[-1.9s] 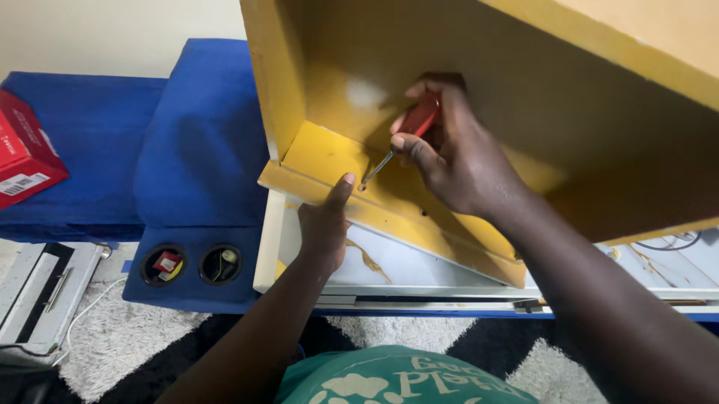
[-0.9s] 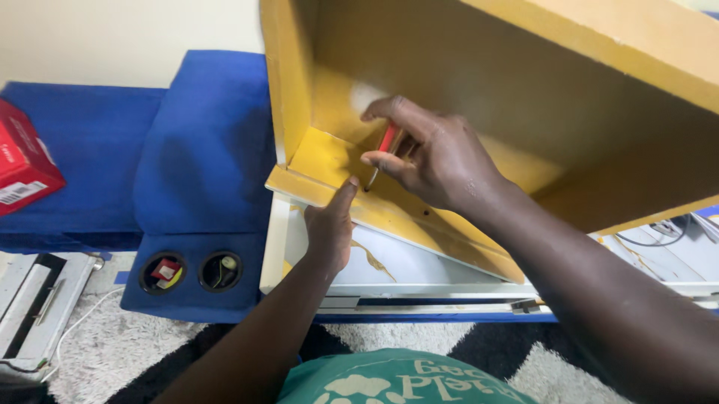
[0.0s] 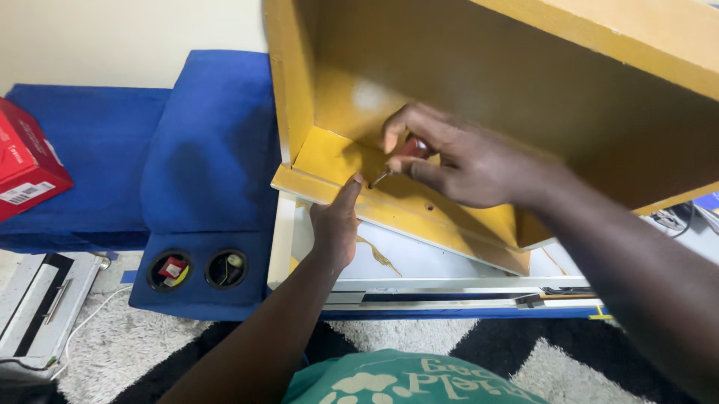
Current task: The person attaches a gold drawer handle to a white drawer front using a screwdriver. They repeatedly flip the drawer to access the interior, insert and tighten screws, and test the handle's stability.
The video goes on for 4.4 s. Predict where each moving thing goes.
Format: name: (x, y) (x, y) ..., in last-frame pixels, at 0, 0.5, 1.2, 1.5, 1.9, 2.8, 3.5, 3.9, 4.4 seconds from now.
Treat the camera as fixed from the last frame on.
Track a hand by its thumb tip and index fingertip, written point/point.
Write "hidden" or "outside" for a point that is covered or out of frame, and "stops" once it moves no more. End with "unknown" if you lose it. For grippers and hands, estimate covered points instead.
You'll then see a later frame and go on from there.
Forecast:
yellow wooden drawer with white front: (472, 118) (473, 116) (475, 112) (482, 111) (480, 111) (470, 103) (485, 107) (480, 93) (481, 105)
red-handled screwdriver: (402, 156) (393, 160) (391, 157) (393, 150) (390, 155) (393, 155) (385, 136) (401, 148) (398, 151)
right hand: (397, 172)/(394, 152) (387, 148)/(411, 136) (397, 176)/(367, 154) (381, 155)/(407, 140) (392, 173)/(385, 148) (419, 159)/(384, 154) (360, 138)/(386, 104) (418, 152)/(404, 139) (380, 151)/(419, 141)

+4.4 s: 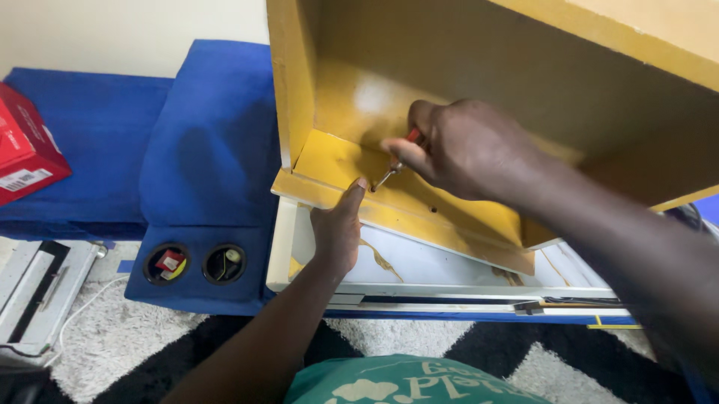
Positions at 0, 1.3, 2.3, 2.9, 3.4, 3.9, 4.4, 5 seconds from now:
yellow wooden drawer with white front: (489, 107) (487, 102) (496, 95) (456, 123) (423, 111) (408, 129) (420, 132) (420, 132)
red-handled screwdriver: (404, 151) (411, 152) (407, 154) (562, 276) hidden hidden hidden (471, 280)
gold drawer handle: hidden hidden hidden hidden (401, 221) (396, 213) (407, 202) (408, 201)
left hand: (362, 185)/(351, 172) (363, 179)/(357, 173) (361, 181)/(357, 179) (358, 178)/(353, 180) (351, 172)/(354, 185) (372, 195)/(374, 196) (364, 189)/(372, 192) (372, 184)/(376, 186)
right hand: (387, 151)/(426, 141) (390, 164)/(379, 142) (408, 125)/(434, 111) (531, 186)/(553, 182) (522, 158)/(535, 165) (513, 162)/(501, 154) (586, 137)/(577, 106) (446, 222)/(435, 225)

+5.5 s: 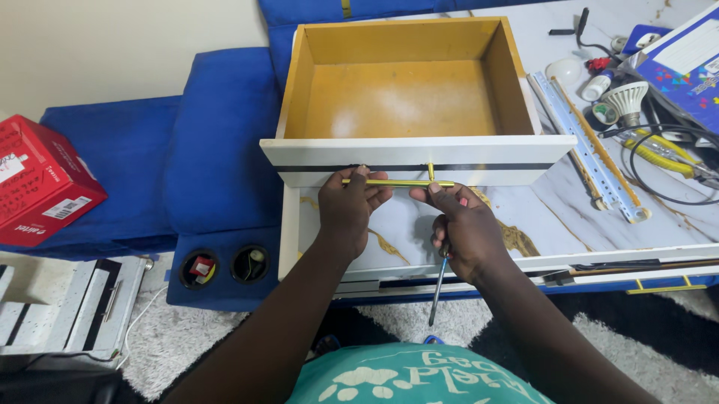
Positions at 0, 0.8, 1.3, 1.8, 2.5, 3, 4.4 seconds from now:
red-handled screwdriver: (443, 265) (445, 259) (451, 258) (444, 253) (505, 154) (463, 211) (449, 210)
gold drawer handle: (399, 182) (398, 183) (430, 181) (428, 182) (424, 182) (424, 190) (407, 200)
left hand: (361, 169)/(366, 172) (372, 170)/(372, 177) (425, 198)/(417, 147) (424, 190)/(415, 159) (416, 190)/(429, 143) (419, 200)/(438, 136) (406, 199)/(414, 180)
right hand: (435, 186)/(437, 201) (434, 184)/(427, 196) (430, 183)/(425, 201) (436, 179)/(426, 186) (460, 175)/(479, 135) (432, 198)/(435, 192) (432, 212)/(431, 203)

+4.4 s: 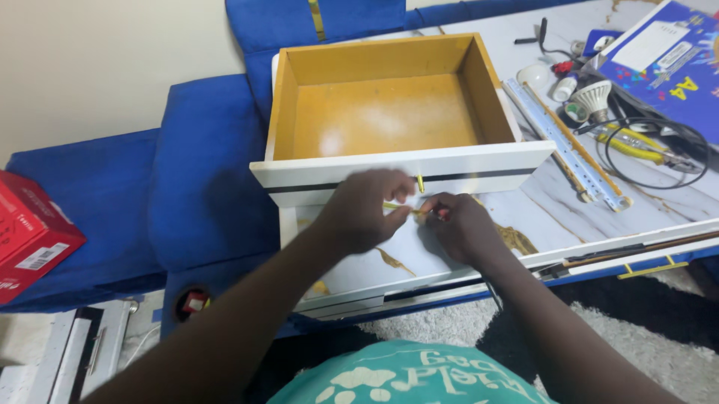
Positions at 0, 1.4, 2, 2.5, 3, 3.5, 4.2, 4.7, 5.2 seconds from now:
red-handled screwdriver: (445, 215) (468, 207) (463, 198) (448, 165) (449, 167) (449, 166) (443, 168) (461, 163) (481, 158)
gold drawer handle: (402, 209) (408, 194) (415, 189) (415, 189) (378, 189) (382, 190) (384, 185) (381, 183) (358, 186)
left hand: (404, 209)/(409, 190) (407, 207)/(403, 125) (400, 199)/(397, 166) (403, 199)/(401, 160) (337, 221)/(325, 142) (355, 208)/(345, 161) (360, 206)/(345, 164) (354, 199)/(340, 162) (339, 180)/(304, 173)
right hand: (428, 219)/(427, 210) (432, 196)/(440, 196) (435, 192)/(432, 193) (428, 198)/(435, 146) (426, 193)/(434, 141) (422, 196)/(434, 144) (412, 188)/(429, 135) (413, 191)/(414, 135) (376, 199)/(387, 153)

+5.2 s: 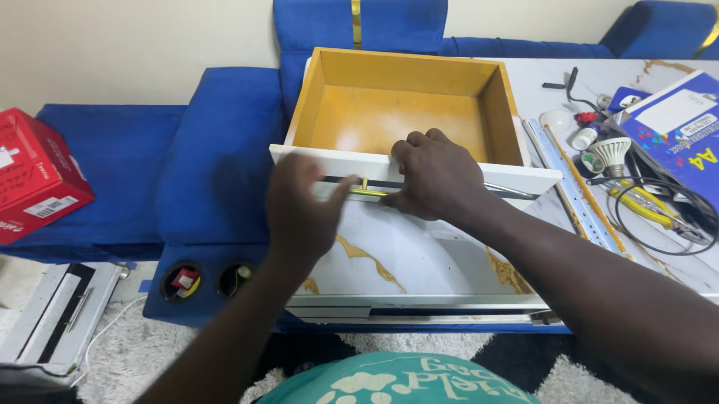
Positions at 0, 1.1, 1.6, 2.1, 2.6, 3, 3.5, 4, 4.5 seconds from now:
yellow wooden drawer with white front: (407, 126) (421, 124) (475, 128) (474, 116) (467, 117) (467, 114) (461, 118) (472, 118) (467, 114)
red-handled screwdriver: (492, 189) (469, 266) (445, 169) (413, 139) (376, 144) (373, 140) (372, 147) (384, 142) (382, 147)
gold drawer handle: (370, 193) (367, 247) hidden hidden hidden hidden hidden hidden hidden
left hand: (353, 184)/(320, 171) (352, 183)/(353, 180) (346, 186)/(344, 175) (352, 184)/(347, 170) stops
right hand: (385, 209)/(403, 167) (396, 234)/(382, 207) (411, 163)/(408, 153) (390, 145)/(401, 146) (357, 159)/(363, 130) (354, 151)/(348, 127) (360, 160)/(339, 126) (354, 140)/(365, 116) (361, 161)/(373, 143)

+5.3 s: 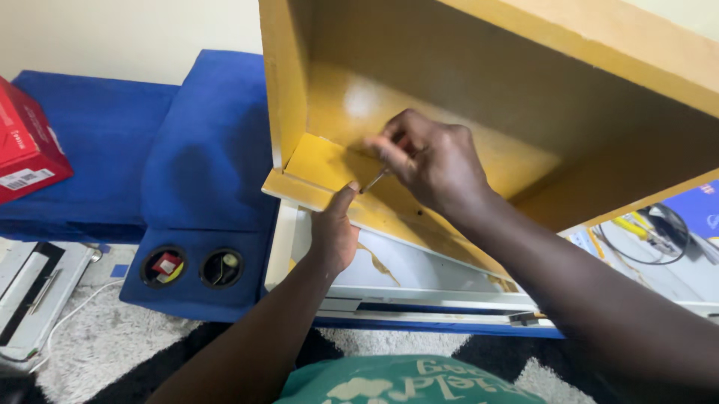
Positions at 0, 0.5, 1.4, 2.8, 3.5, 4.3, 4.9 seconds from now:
yellow wooden drawer with white front: (472, 121) (470, 125) (410, 112) (402, 109) (449, 105) (438, 121) (438, 126)
red-handled screwdriver: (393, 163) (374, 152) hidden (543, 235) (543, 235) (543, 235) hidden
clear-handled tester screwdriver: hidden hidden hidden hidden (427, 162) (381, 158) (377, 158)
right hand: (371, 145)/(387, 139) (360, 160)/(377, 138) (615, 251)/(635, 260) (639, 224)/(641, 225) (418, 177)/(441, 119) (379, 175)/(380, 128) (382, 171)/(376, 141)

